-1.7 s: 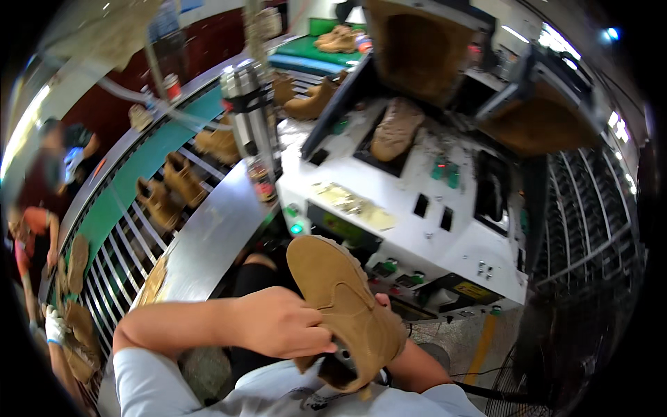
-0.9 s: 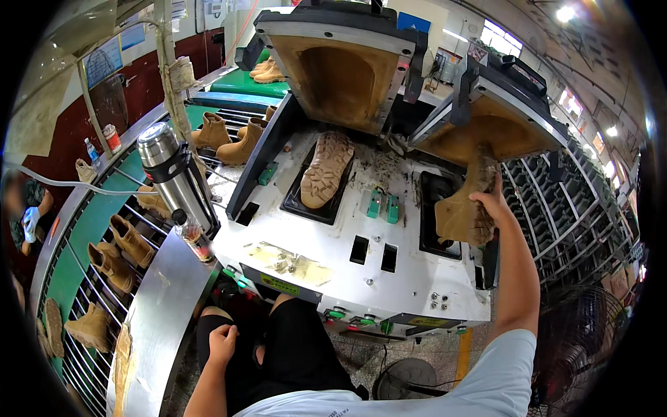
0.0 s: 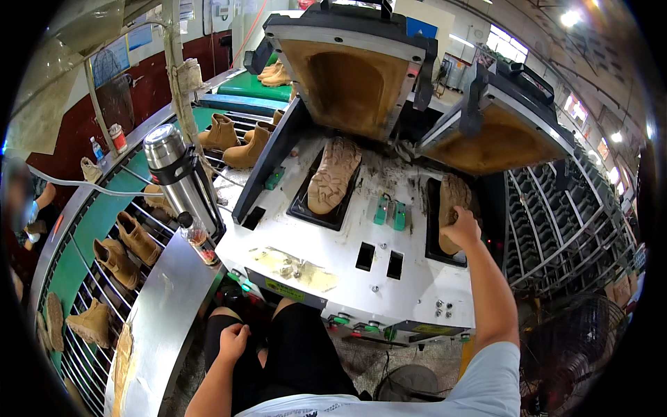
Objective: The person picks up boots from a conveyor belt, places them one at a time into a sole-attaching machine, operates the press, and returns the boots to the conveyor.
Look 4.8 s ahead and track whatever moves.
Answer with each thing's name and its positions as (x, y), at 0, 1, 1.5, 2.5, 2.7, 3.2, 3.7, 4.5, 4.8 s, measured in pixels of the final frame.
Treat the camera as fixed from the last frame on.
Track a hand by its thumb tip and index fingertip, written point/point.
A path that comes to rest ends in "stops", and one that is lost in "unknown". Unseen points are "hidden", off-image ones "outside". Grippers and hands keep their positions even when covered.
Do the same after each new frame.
tan suede boot: (333, 175) (333, 175) (333, 175) (367, 218) (278, 245) (106, 305) (119, 274) stops
tan suede boot: (91, 323) (91, 323) (91, 323) (91, 323) (91, 323) (91, 323) (91, 323) (94, 318) (115, 354)
left hand: (247, 327)/(248, 335) (371, 331)/(372, 331) (262, 311)/(267, 315) (270, 303)/(274, 299) (228, 310)/(234, 277) (103, 336)/(100, 324) (129, 283)/(112, 281) (92, 321)/(94, 321) (115, 378)/(121, 365)
right hand: (443, 230)/(457, 206) (475, 339)/(464, 339) (316, 282)/(318, 277) (336, 246)/(363, 228) (261, 292)/(283, 257) (228, 336)/(229, 326) (255, 345)/(254, 338) (272, 359)/(273, 354) (275, 362)/(274, 356)

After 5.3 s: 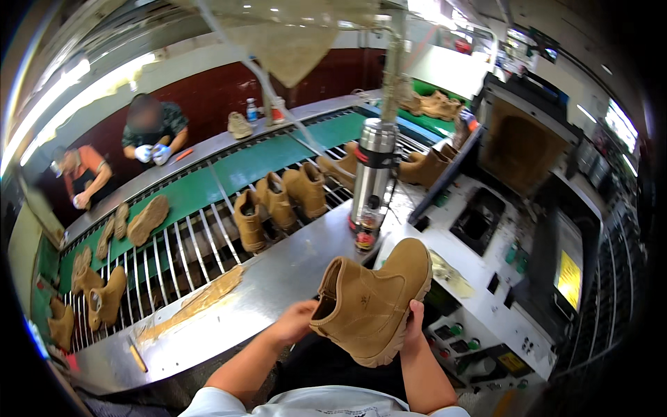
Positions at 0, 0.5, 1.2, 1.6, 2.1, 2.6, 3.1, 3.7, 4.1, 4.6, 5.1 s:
tan suede boot: (554, 275) (554, 275) (554, 275) (554, 275) (554, 275) (554, 275) (554, 275) (558, 267) (560, 276) (566, 322) (278, 260)
tan suede boot: (373, 302) (402, 311) (401, 303) (441, 276) (505, 209) (493, 220) (485, 210) (481, 211) hidden hidden hidden
left hand: (323, 312)/(330, 307) (347, 330)/(351, 327) (383, 326)/(390, 308) (417, 295)/(423, 285) (385, 304)/(384, 307) (388, 306)/(388, 308) (378, 298)/(375, 287) (367, 312)/(368, 310) (372, 309)/(373, 308) (407, 325)/(407, 318) (250, 294)/(260, 270)
right hand: (412, 301)/(389, 287) (423, 325)/(435, 284) (404, 343)/(442, 273) (446, 293)/(480, 239) (506, 190)/(532, 174) (488, 201)/(516, 193) (478, 226)/(492, 213) (548, 284)/(567, 275) (565, 275)/(586, 260) (545, 330)/(555, 326) (363, 318)/(368, 288)

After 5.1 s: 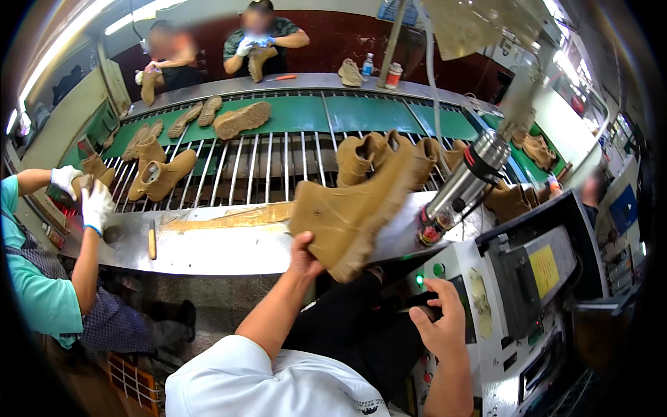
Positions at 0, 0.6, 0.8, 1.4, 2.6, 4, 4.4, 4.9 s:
tan suede boot: (352, 214) (297, 153) (302, 155) (314, 160) stops
tan suede boot: (242, 120) (242, 120) (242, 120) (242, 120) (282, 246) (561, 368) (547, 370) (549, 368)
left hand: (310, 233)/(327, 215) (307, 167)/(290, 154) (310, 177)/(292, 157) (231, 137)/(236, 120) (232, 275)/(249, 252) (388, 313)/(389, 315) (380, 313)/(382, 315) (408, 357)/(407, 354)
right hand: (410, 308)/(427, 282) (326, 250)/(329, 241) (323, 228)/(326, 220) (318, 222)/(324, 210) (343, 284)/(359, 267) (567, 365)/(586, 362) (547, 366)/(562, 368) outside

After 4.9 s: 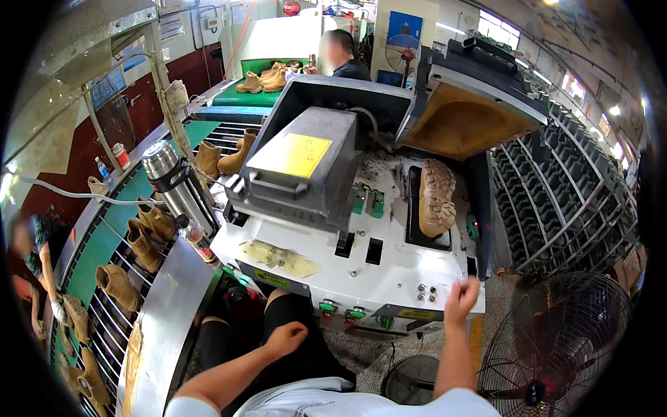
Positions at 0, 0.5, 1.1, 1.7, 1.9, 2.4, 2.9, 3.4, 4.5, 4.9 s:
tan suede boot: hidden (311, 174) (315, 167) (312, 164) (318, 205) (136, 317) (109, 317) (112, 298) (118, 296) (118, 296)
tan suede boot: (76, 316) (76, 316) (76, 316) (76, 316) (76, 316) (76, 316) (76, 316) (76, 316) (81, 297) (74, 340)
left hand: (304, 333)/(304, 331) (337, 326)/(338, 327) (179, 347)/(183, 349) (182, 346)/(184, 348) (188, 336)/(189, 336) (130, 354)/(135, 329) (110, 319)/(104, 323) (124, 305)/(111, 309) (84, 307)/(90, 313) (65, 328)/(71, 335)
right hand: (455, 281)/(460, 289) (424, 330)/(424, 334) (298, 178)/(325, 155) (303, 212)/(337, 180) (292, 240)/(312, 217) (149, 354)/(150, 329) (237, 336)/(239, 330) (170, 323)/(168, 319) (164, 328)/(167, 325) (154, 329)/(158, 335)

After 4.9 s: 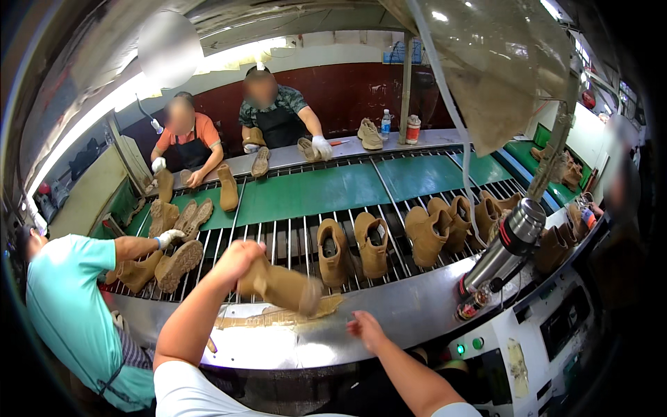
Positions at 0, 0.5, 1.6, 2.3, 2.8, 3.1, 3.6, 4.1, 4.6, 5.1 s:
tan suede boot: hidden hidden hidden hidden hidden hidden hidden hidden (425, 334) (276, 258)
tan suede boot: (277, 285) (425, 386) (578, 316) (574, 311) (573, 314) (573, 314) (573, 314) hidden hidden hidden
left hand: (263, 248)/(264, 260) outside (388, 334)/(381, 339) (387, 332)/(380, 337) (420, 338)/(417, 332) (462, 345)/(466, 346) (428, 358)/(432, 360) (438, 377)/(440, 376) (378, 344)/(402, 335) (275, 270)/(272, 263)
right hand: (353, 317)/(347, 320) (442, 379)/(412, 374) (588, 297)/(604, 301) (556, 323)/(577, 310) (568, 349)/(586, 338) unknown

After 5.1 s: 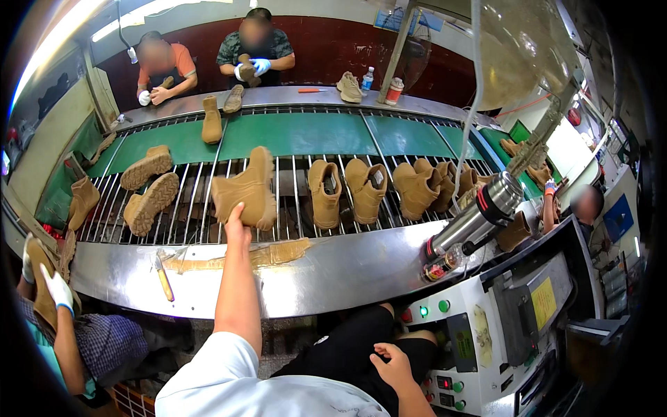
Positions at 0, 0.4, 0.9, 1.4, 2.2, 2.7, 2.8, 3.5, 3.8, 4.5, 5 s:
tan suede boot: (246, 194) (290, 190) (298, 194) stops
tan suede boot: (151, 204) (151, 204) (156, 203) (154, 200) (176, 193) (301, 295) (350, 315) (475, 383) (499, 393) (555, 387) (545, 379)
left hand: (244, 206)/(240, 199) (299, 210)/(282, 200) (143, 219)/(137, 226) (147, 217)/(139, 224) (169, 196)/(169, 193) (260, 320)/(272, 294) (299, 341)/(311, 314) (421, 375)/(429, 365) (449, 395)/(461, 380) (382, 321)/(380, 325) (383, 324)/(382, 326)
right hand: (372, 355)/(375, 346) (326, 314)/(327, 308) (293, 290)/(295, 288) (290, 289)/(293, 289) (287, 289)/(290, 289) (328, 315)/(329, 283) (371, 333)/(363, 303) (453, 405)/(497, 380) (478, 410)/(514, 387) unknown

